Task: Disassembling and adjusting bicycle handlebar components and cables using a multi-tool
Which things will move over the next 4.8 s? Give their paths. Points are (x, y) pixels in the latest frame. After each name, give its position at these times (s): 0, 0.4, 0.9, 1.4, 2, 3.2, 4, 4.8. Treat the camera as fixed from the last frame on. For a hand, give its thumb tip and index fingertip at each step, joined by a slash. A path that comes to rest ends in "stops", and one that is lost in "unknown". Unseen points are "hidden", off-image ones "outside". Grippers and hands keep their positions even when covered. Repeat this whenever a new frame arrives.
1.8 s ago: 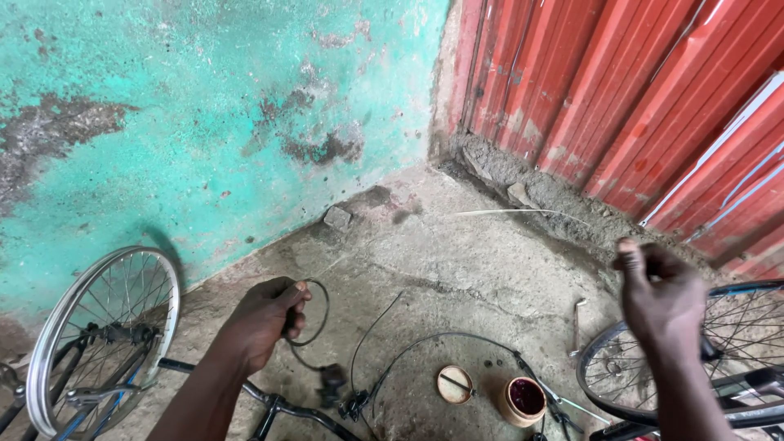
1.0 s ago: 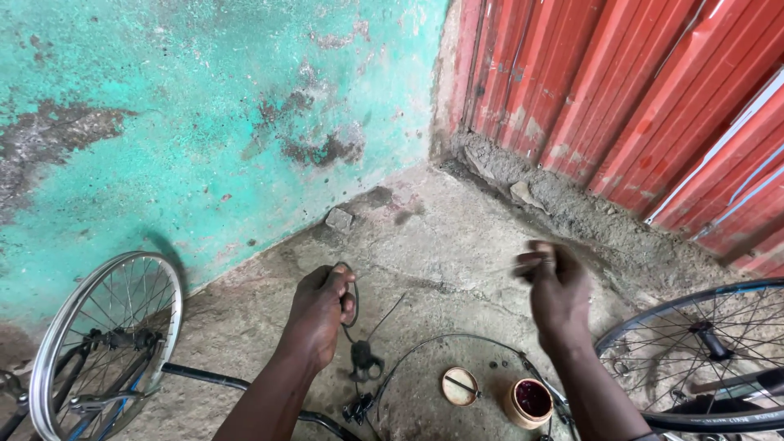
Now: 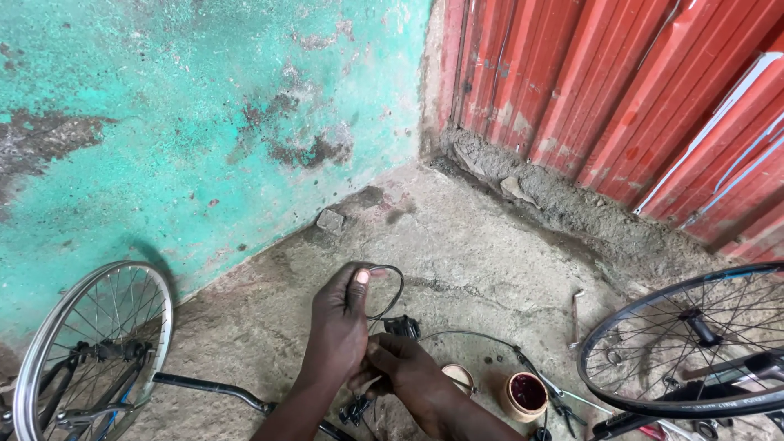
black gear shifter: (402, 328) (395, 343) (386, 363) (263, 376) (333, 370) (367, 349) (236, 376) (357, 368)
gear cable with black housing: (399, 284) (416, 294) (393, 305) (295, 318) (299, 304) (395, 295) (272, 325) (359, 318)
left hand: (366, 274)/(383, 271) (386, 283)/(400, 290) (367, 281)/(380, 291) (281, 290)/(287, 306) (247, 267)/(275, 282) (364, 269)/(381, 289) (265, 289)/(256, 321) (349, 300)/(348, 306)
right hand: (364, 342)/(355, 355) (399, 318)/(396, 326) (454, 282)/(460, 298) (630, 264)/(630, 259) (643, 245)/(654, 245) (410, 305)/(409, 300) (570, 241)/(586, 254) (402, 325)/(397, 276)

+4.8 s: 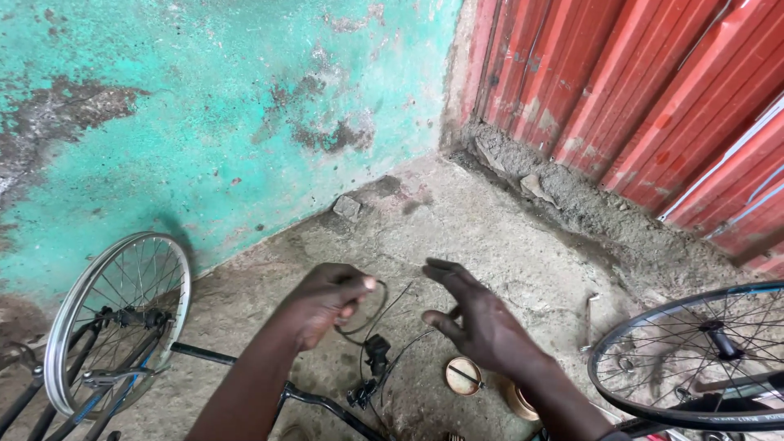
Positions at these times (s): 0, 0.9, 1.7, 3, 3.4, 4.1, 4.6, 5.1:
black gear shifter: (377, 353) (392, 360) (368, 386) (279, 389) (372, 328) (401, 350) (420, 333) (434, 315)
gear cable with black housing: (382, 304) (428, 339) (421, 345) (241, 275) (333, 228) (350, 294) (358, 289) (400, 417)
left hand: (374, 286)/(372, 291) (413, 317)/(418, 327) (402, 283)/(405, 302) (296, 300)/(295, 302) (361, 262)/(360, 285) (281, 222)/(296, 237) (338, 252)/(329, 254) (409, 311)/(409, 307)
right hand: (428, 314)/(424, 266) (423, 313)/(424, 315) (430, 296)/(436, 294) (615, 261)/(629, 258) (456, 333)/(452, 279) (386, 361)/(379, 353) (400, 329)/(396, 337) (418, 320)/(423, 318)

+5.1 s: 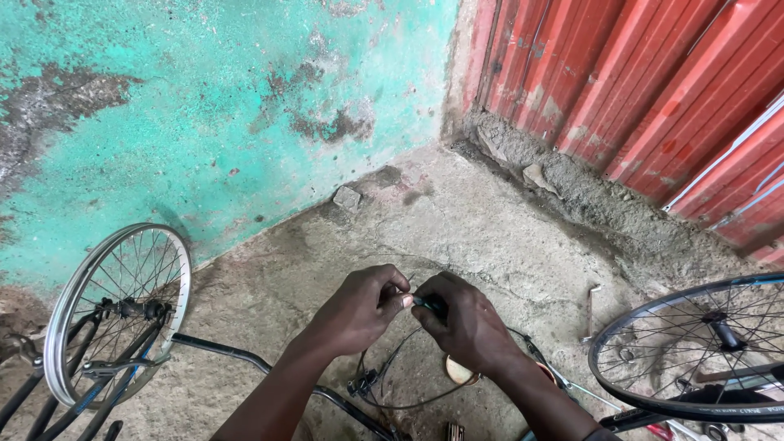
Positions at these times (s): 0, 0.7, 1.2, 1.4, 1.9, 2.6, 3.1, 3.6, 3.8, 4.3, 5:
black gear shifter: (432, 305) (445, 291) (436, 297) (438, 303) (434, 301) (429, 299) (438, 298) (436, 302) (444, 314) (462, 330) (463, 342)
gear cable with black housing: (398, 407) (413, 407) (300, 322) (289, 328) (287, 327) (281, 327) (358, 426) (309, 338) (306, 344) (321, 338) (305, 335)
left hand: (407, 301)/(407, 297) (412, 289)/(408, 297) (405, 292)/(408, 289) (406, 298)/(406, 293) (404, 296)/(414, 294) (390, 302)/(404, 304) (417, 300)/(424, 302) (410, 300)/(418, 306) (397, 312)/(411, 318) (426, 311)/(428, 310) (423, 317)/(427, 320)
right hand: (416, 310)/(421, 308) (428, 298)/(426, 285) (423, 302)/(422, 296) (420, 305)/(417, 306) (418, 317)/(423, 309) (421, 307)/(424, 303) (429, 302)/(429, 297) (427, 307)/(431, 308) (434, 322)/(436, 326) (436, 322)/(445, 337) (436, 325)/(442, 337)

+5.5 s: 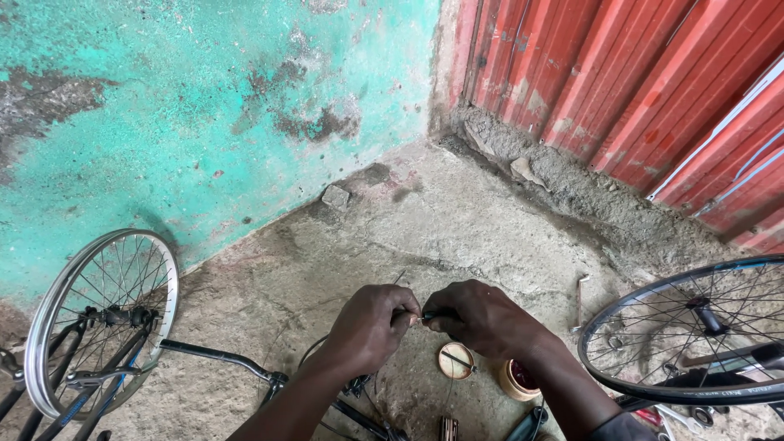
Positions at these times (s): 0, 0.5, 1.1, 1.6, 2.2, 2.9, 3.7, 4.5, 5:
black gear shifter: (439, 317) (441, 314) (447, 337) (437, 341) (425, 306) (418, 307) (419, 313) (419, 318) (418, 327)
gear cable with black housing: (309, 349) (306, 336) (397, 371) (391, 397) (394, 390) (389, 393) stops
left hand: (414, 316)/(420, 318) (415, 314)/(417, 314) (411, 304)/(417, 305) (408, 301)/(410, 305) (404, 299)/(408, 298) (404, 305)/(409, 310) (407, 307)/(411, 310) (408, 312)/(411, 315) (404, 317)/(411, 324)
right hand: (430, 324)/(428, 322) (430, 320)/(439, 331) (422, 317)/(417, 326) (413, 319)/(422, 331) (417, 312)/(425, 314) (412, 314)/(423, 319) (411, 315)/(422, 323) (413, 321)/(423, 331) (411, 329)/(421, 337)

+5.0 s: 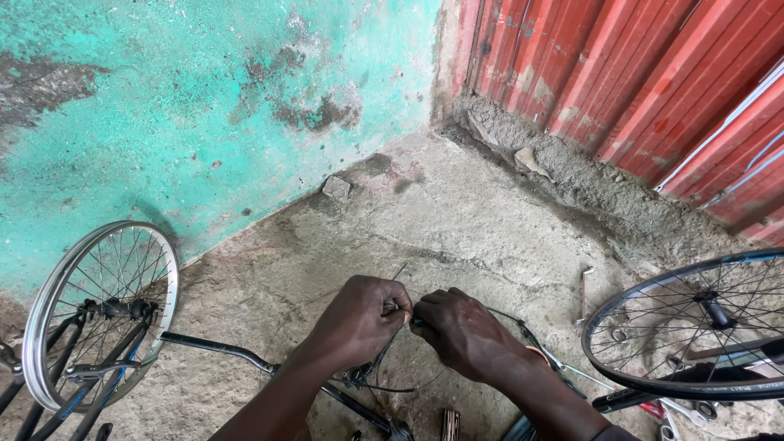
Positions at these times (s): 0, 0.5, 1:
black gear shifter: (419, 323) (424, 317) (420, 347)
left hand: (405, 314)/(412, 320) (410, 309)/(412, 309) (397, 293)/(396, 286)
right hand: (412, 326)/(423, 334) (415, 321)/(429, 328) (410, 301)/(394, 322)

